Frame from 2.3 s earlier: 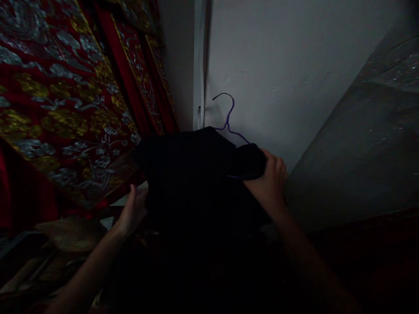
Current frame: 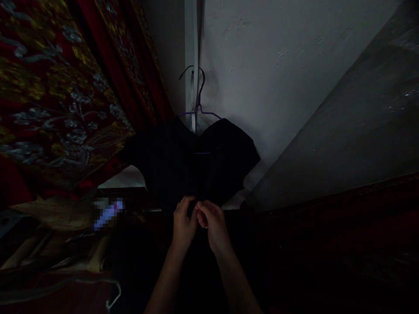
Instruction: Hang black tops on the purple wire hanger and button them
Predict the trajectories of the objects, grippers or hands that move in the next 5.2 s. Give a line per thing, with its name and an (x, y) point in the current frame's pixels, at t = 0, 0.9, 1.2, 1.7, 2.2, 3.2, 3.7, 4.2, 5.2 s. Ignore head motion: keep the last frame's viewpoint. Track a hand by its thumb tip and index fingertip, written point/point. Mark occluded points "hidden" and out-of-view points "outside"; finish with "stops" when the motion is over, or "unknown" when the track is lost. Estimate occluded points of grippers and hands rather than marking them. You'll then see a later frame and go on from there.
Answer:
black short-sleeved top: (193, 192) (191, 185) (196, 186) (183, 186) (190, 224) (199, 243) (179, 228) (173, 227) (182, 212)
left hand: (195, 206)/(197, 201) (201, 197)/(199, 187) (198, 141)/(203, 140) (107, 133)/(106, 138) (155, 190)/(156, 191) (188, 218)/(199, 213) (156, 218)/(161, 210) (134, 191)/(134, 192) (162, 130)/(170, 122)
right hand: (198, 201)/(197, 211) (206, 135)/(205, 143) (206, 138)/(208, 148) (198, 181)/(202, 187) (205, 207)/(207, 218) (202, 203)/(203, 200) (203, 147)/(199, 147) (220, 158)/(222, 166) (225, 164)/(215, 154)

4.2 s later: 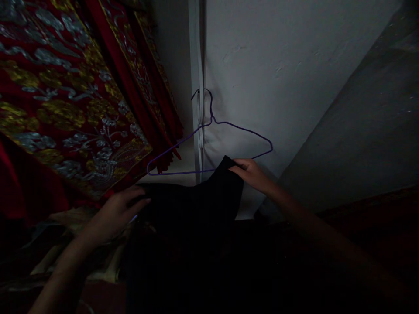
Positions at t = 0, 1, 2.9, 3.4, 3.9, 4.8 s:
black short-sleeved top: (187, 235) (194, 220) (213, 236) (182, 236) (192, 194) (211, 206)
purple wire hanger: (211, 144) (210, 143) (180, 153) (156, 197) (189, 115) (198, 140)
left hand: (150, 200)/(149, 201) (174, 144)/(181, 136) (159, 139)/(188, 155) (148, 201)/(153, 212) (114, 161)/(107, 148) (202, 211)/(202, 207)
right hand: (228, 167)/(231, 175) (233, 172)/(223, 163) (237, 261)/(220, 217) (218, 185)/(211, 182) (262, 117)/(256, 129) (235, 195)/(233, 193)

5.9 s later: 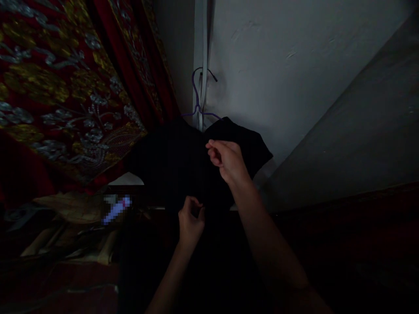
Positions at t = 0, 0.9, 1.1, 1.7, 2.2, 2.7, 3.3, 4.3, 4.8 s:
black short-sleeved top: (200, 188) (201, 188) (197, 189) (192, 188) (187, 198) (198, 245) (201, 215) (201, 202) (210, 200)
left hand: (202, 208)/(200, 205) (201, 144)/(202, 144) (194, 141)/(196, 145) (179, 119)/(180, 126) (134, 179)/(141, 183) (196, 188)/(200, 193) (186, 200)/(187, 200) (169, 130)/(172, 127) (166, 121)/(165, 118)
right hand: (208, 140)/(208, 148) (208, 145)/(205, 155) (199, 143)/(202, 154) (200, 157)/(202, 164) (199, 196)/(199, 206) (191, 209)/(187, 196) (210, 145)/(206, 147) (244, 141)/(244, 128) unknown

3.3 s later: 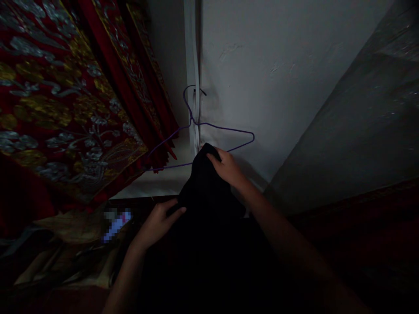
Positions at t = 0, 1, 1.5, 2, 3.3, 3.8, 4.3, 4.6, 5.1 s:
black short-sleeved top: (203, 227) (202, 212) (211, 210) (204, 207) (201, 203) (197, 210) (182, 207) (182, 206) (199, 205)
purple wire hanger: (196, 141) (196, 139) (192, 138) (191, 137) (223, 137) (205, 139) (202, 137) stops
left hand: (187, 211)/(188, 211) (167, 143)/(170, 140) (163, 134)/(163, 132) (157, 139)/(158, 142) (132, 149)/(151, 154) (161, 196)/(158, 191) (166, 218)/(165, 212) (162, 218)/(144, 215) (203, 233)/(207, 232)
right hand: (207, 154)/(203, 157) (240, 149)/(239, 136) unknown

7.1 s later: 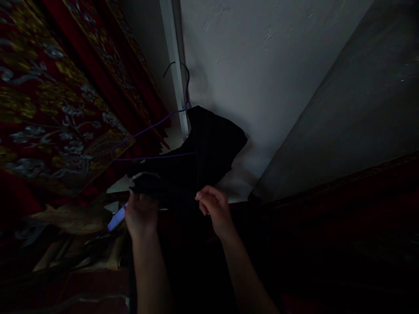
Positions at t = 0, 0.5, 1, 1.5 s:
black short-sleeved top: (187, 196) (195, 245) (206, 234) (184, 223)
right hand: (196, 192)/(197, 201) (199, 204)/(201, 191) (206, 182)/(204, 187) (208, 151)/(203, 153)

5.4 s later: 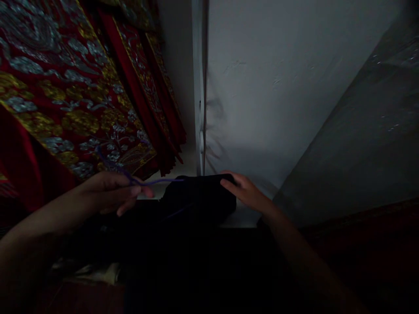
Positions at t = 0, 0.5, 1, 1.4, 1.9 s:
black short-sleeved top: (190, 231) (199, 200) (205, 215) (204, 205) (196, 201)
purple wire hanger: (154, 192) (198, 129) (203, 147) (200, 145) (200, 145)
left hand: (142, 187)/(130, 204) (150, 179)/(155, 171) (195, 210)/(197, 209) (202, 219)/(208, 219) (195, 218)/(196, 216)
right hand: (220, 183)/(215, 178) (271, 134)/(260, 137) (265, 160)/(261, 161) (207, 219)/(207, 222) (204, 181)/(202, 194)

